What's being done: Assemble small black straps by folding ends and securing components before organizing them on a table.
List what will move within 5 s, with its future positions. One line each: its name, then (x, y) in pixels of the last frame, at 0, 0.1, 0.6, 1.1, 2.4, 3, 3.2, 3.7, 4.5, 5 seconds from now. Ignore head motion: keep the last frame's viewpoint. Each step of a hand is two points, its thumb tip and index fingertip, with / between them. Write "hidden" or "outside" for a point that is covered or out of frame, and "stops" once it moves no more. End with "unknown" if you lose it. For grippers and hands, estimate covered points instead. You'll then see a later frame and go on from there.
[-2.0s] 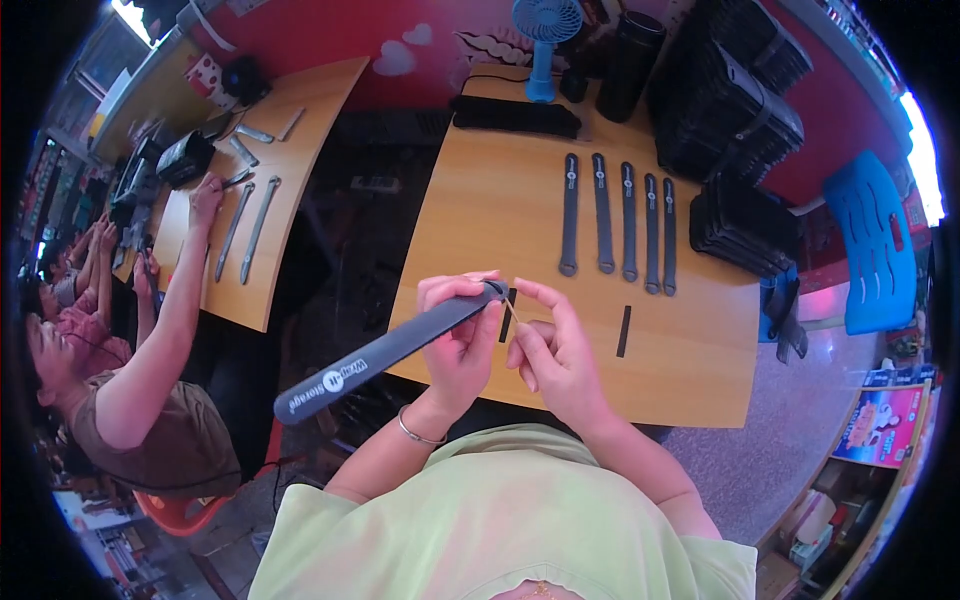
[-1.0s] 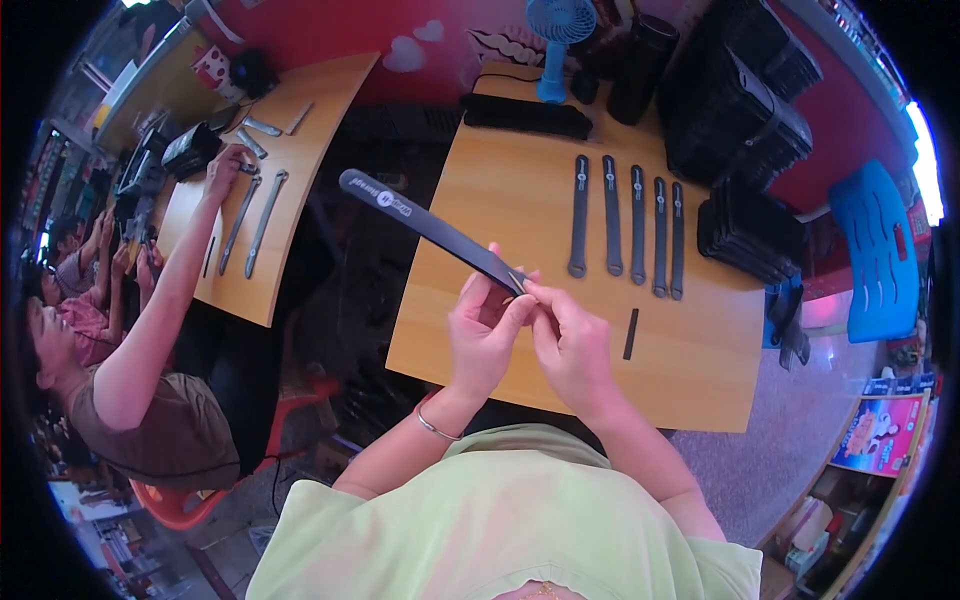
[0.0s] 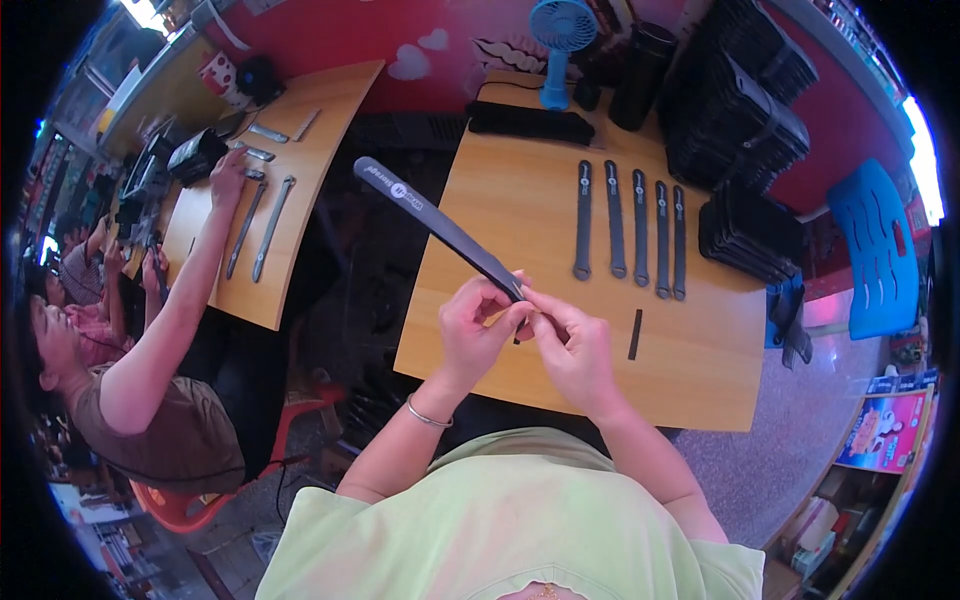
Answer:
stack of black hook-and-loop straps: (447, 229) (462, 222) (456, 224) (460, 239) (487, 282) (478, 344) (446, 357) (410, 297) (430, 284) (457, 256)
black strap with white logo: hidden hidden hidden hidden (484, 274) (555, 248) (560, 192) (536, 213) (554, 206) (554, 206)
wooden toothpick: hidden hidden hidden (530, 302) hidden (628, 177) (642, 115) (606, 168) (547, 250) (529, 335)
left hand: (527, 301)/(514, 299) (527, 303)/(515, 300) (536, 303)/(528, 294) (532, 323)/(521, 330) (501, 306)/(508, 294) (474, 378)/(472, 382) (430, 400)/(431, 400) (400, 315)/(436, 310) (460, 319)/(464, 281) (503, 307)/(510, 274)
right hand: (539, 310)/(530, 286) (543, 314)/(532, 290) (545, 309)/(534, 287) (558, 306)/(547, 287) (522, 353)/(524, 319) (589, 191)/(588, 194) (626, 131)/(627, 134) (541, 263)/(544, 247) (557, 258)/(556, 238) (542, 338)/(534, 306)

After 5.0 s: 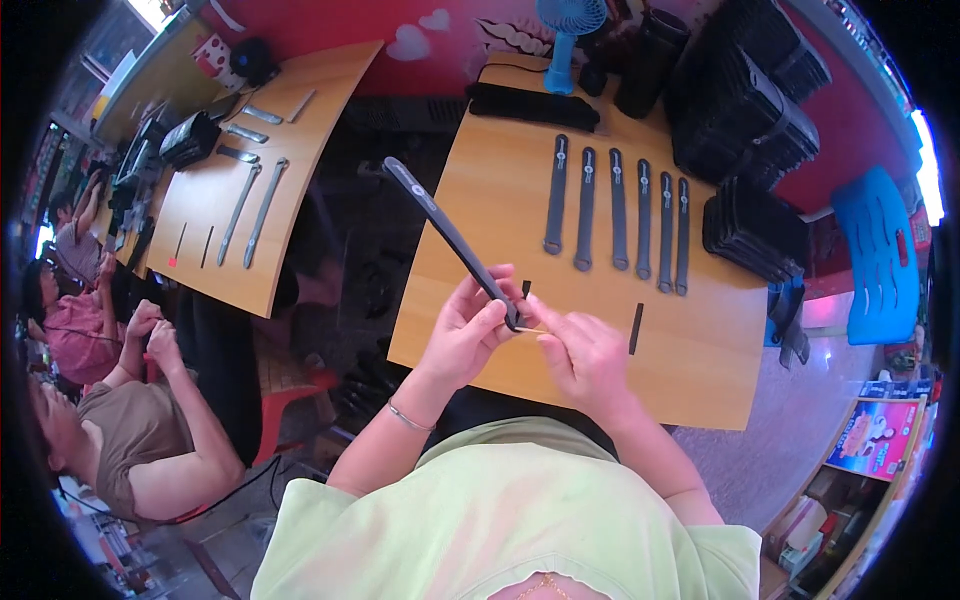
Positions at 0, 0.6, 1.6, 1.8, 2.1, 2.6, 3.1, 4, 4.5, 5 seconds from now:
stack of black hook-and-loop straps: (456, 244) (427, 256) (411, 279) (405, 300) (415, 349) (431, 247) (443, 222) (444, 217) (457, 208) (446, 223)
wooden toothpick: (530, 330) (524, 309) (521, 303) (518, 304) (521, 312) (508, 293) hidden hidden (529, 295) (527, 287)
left hand: (503, 300)/(511, 265) (500, 287)/(495, 257) (508, 293)/(493, 269) (508, 297)/(491, 276) (512, 301)/(493, 282) (498, 288)/(473, 263) (515, 296)/(499, 280) (521, 290)/(500, 268) (524, 290)/(504, 268) (523, 293)/(521, 290)
right hand: (542, 333)/(536, 299) (550, 327)/(538, 299) (550, 321)/(538, 291) (542, 326)/(533, 291) (535, 320)/(532, 282) (523, 308)/(522, 290) (526, 304)/(520, 286) (533, 301)/(528, 281) stops

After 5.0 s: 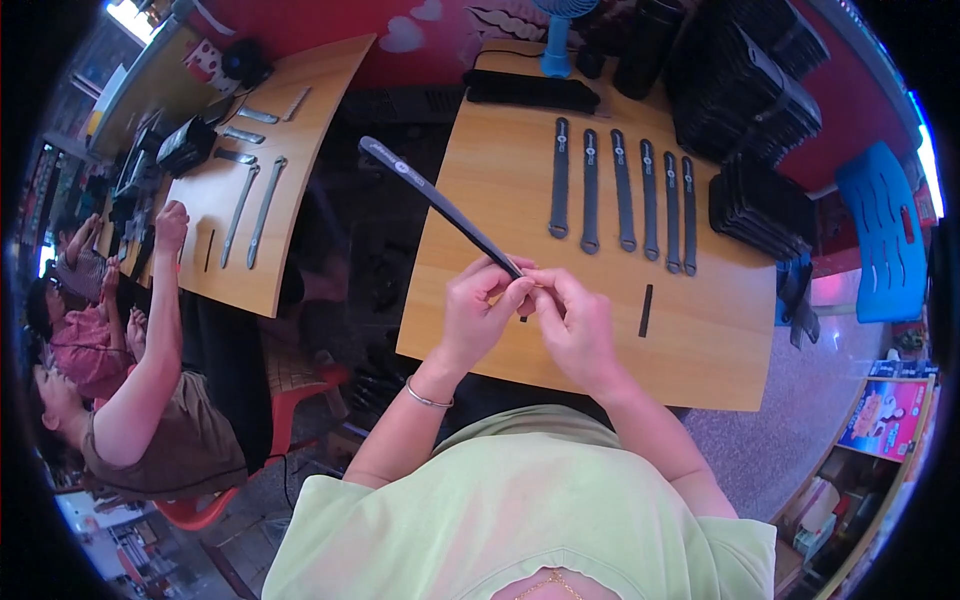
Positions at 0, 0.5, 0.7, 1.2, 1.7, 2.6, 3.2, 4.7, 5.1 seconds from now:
stack of black hook-and-loop straps: (449, 210) (450, 213) (451, 211) (510, 246) (463, 253) (466, 327) (416, 380) (380, 255) (402, 230)
black strap with white logo: hidden hidden hidden (507, 236) (461, 247) (503, 248) (487, 95) (458, 171) (458, 171)
wooden toothpick: (534, 271) (531, 263) (530, 260) (553, 207) hidden hidden hidden (473, 204) (504, 298)
left hand: (531, 278)/(528, 275) (529, 280)/(535, 277) (528, 281)/(538, 275) (525, 336)/(520, 344) (485, 292)/(489, 261) (467, 367)/(486, 348) (397, 423)/(413, 414) (406, 281)/(411, 241) (455, 266)/(457, 236)
right hand: (541, 283)/(535, 272) (546, 277)/(538, 266) (548, 266)/(543, 252) (590, 232)/(580, 208) (552, 337)/(532, 316) (519, 189)/(524, 195) (543, 33)/(547, 40) (491, 220)/(485, 199) (535, 305)/(514, 269)

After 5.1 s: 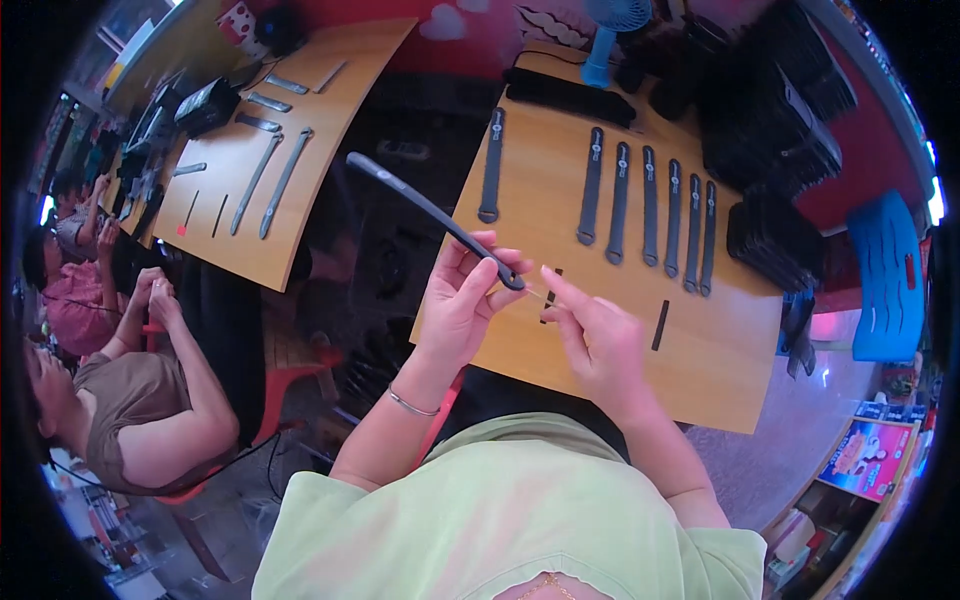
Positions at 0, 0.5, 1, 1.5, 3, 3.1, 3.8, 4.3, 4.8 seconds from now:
stack of black hook-and-loop straps: (439, 216) (438, 232) (422, 270) (442, 267) (453, 298) (451, 292) (447, 300) (446, 272) (493, 219)
wooden toothpick: (538, 297) (548, 301) (546, 298) hidden (535, 276) stops
left hand: (491, 259)/(495, 230) (516, 268)/(510, 242) (526, 279)/(513, 249) (517, 264)/(507, 240) (527, 278)/(516, 263) (525, 276)/(516, 263) (536, 273)/(542, 294) (532, 276)/(534, 294) (546, 286)/(540, 295)
right hand: (567, 307)/(553, 268) (562, 313)/(563, 269) (560, 315)/(558, 274) (564, 305)/(550, 270) (564, 283)/(559, 259) (563, 284)/(556, 262) (558, 289)/(559, 254) (562, 285)/(550, 266) (562, 294)/(558, 282)

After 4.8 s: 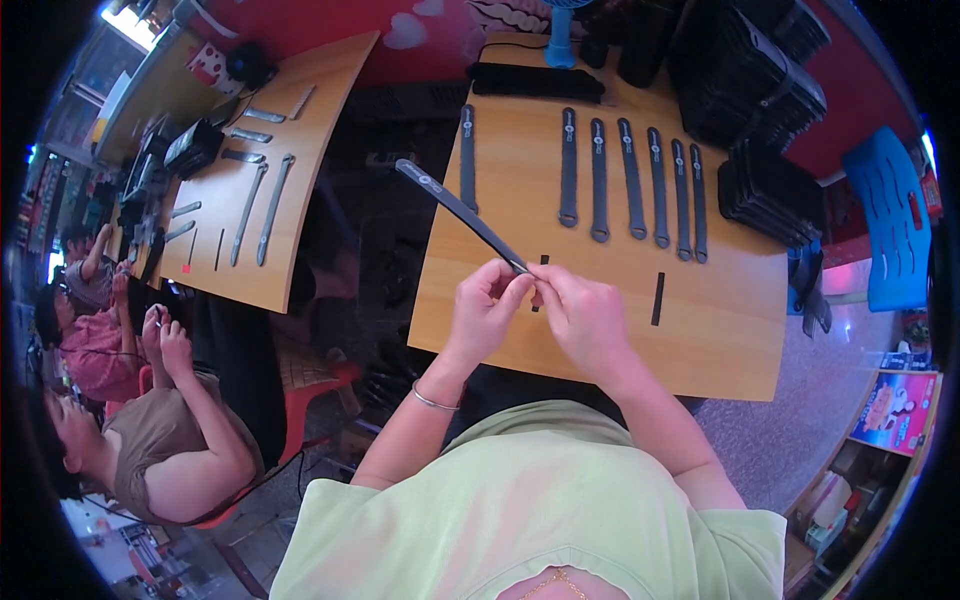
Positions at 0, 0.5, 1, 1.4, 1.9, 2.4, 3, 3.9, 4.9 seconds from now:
stack of black hook-and-loop straps: (466, 216) (465, 218) (450, 231) (487, 254) (420, 263) (482, 291) (417, 314) (471, 135) (429, 173)
black strap with white logo: hidden hidden hidden (479, 241) (410, 254) (486, 295) (517, 141) (495, 169) (493, 166)
wooden toothpick: (521, 270) (523, 260) (526, 249) (530, 242) (535, 232) (539, 222) (598, 9) (495, 212) (484, 216)
left hand: (530, 275)/(526, 285) (528, 273)/(524, 287) (529, 292)/(516, 303) (514, 323)/(512, 316) (459, 277)/(470, 250) (502, 320)/(516, 320) (409, 363)/(418, 371) (477, 187)/(460, 171) (429, 175)/(458, 177)
right hand: (544, 280)/(540, 269) (545, 274)/(538, 266) (558, 252)/(546, 241) (579, 280)/(556, 262) (541, 344)/(526, 279) (523, 238)/(518, 236) (576, 32)/(573, 37) (518, 211)/(513, 203) (504, 246)/(501, 208)

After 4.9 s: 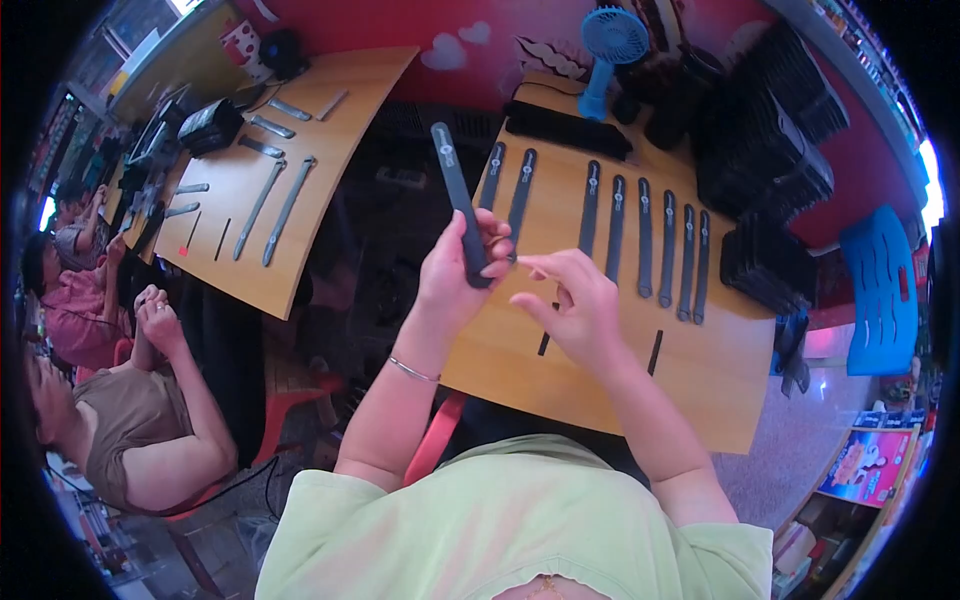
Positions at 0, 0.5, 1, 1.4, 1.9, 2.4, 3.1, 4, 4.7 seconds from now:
stack of black hook-and-loop straps: (462, 207) (505, 279) (450, 282) (441, 285) (440, 298) (436, 313) (449, 320) (461, 324) (460, 350)
wooden toothpick: (513, 259) (525, 277) (538, 297) (548, 313) (553, 314) (550, 310) (551, 315) (538, 302) (538, 306)
left hand: (461, 208)/(490, 216) (534, 289)/(555, 274) (510, 289)/(515, 279) (525, 294)/(515, 284) (534, 297)/(523, 292) (534, 299)/(519, 293) (531, 296)/(515, 283) (524, 294)/(511, 286) (530, 299)/(529, 305)
right hand: (527, 291)/(531, 255) (563, 326)/(561, 300) (578, 335)/(573, 301) (580, 334)/(566, 300) (581, 333)/(569, 299) (580, 333)/(567, 301) (573, 325)/(570, 304) (547, 307)/(548, 309) (545, 313)/(544, 309)

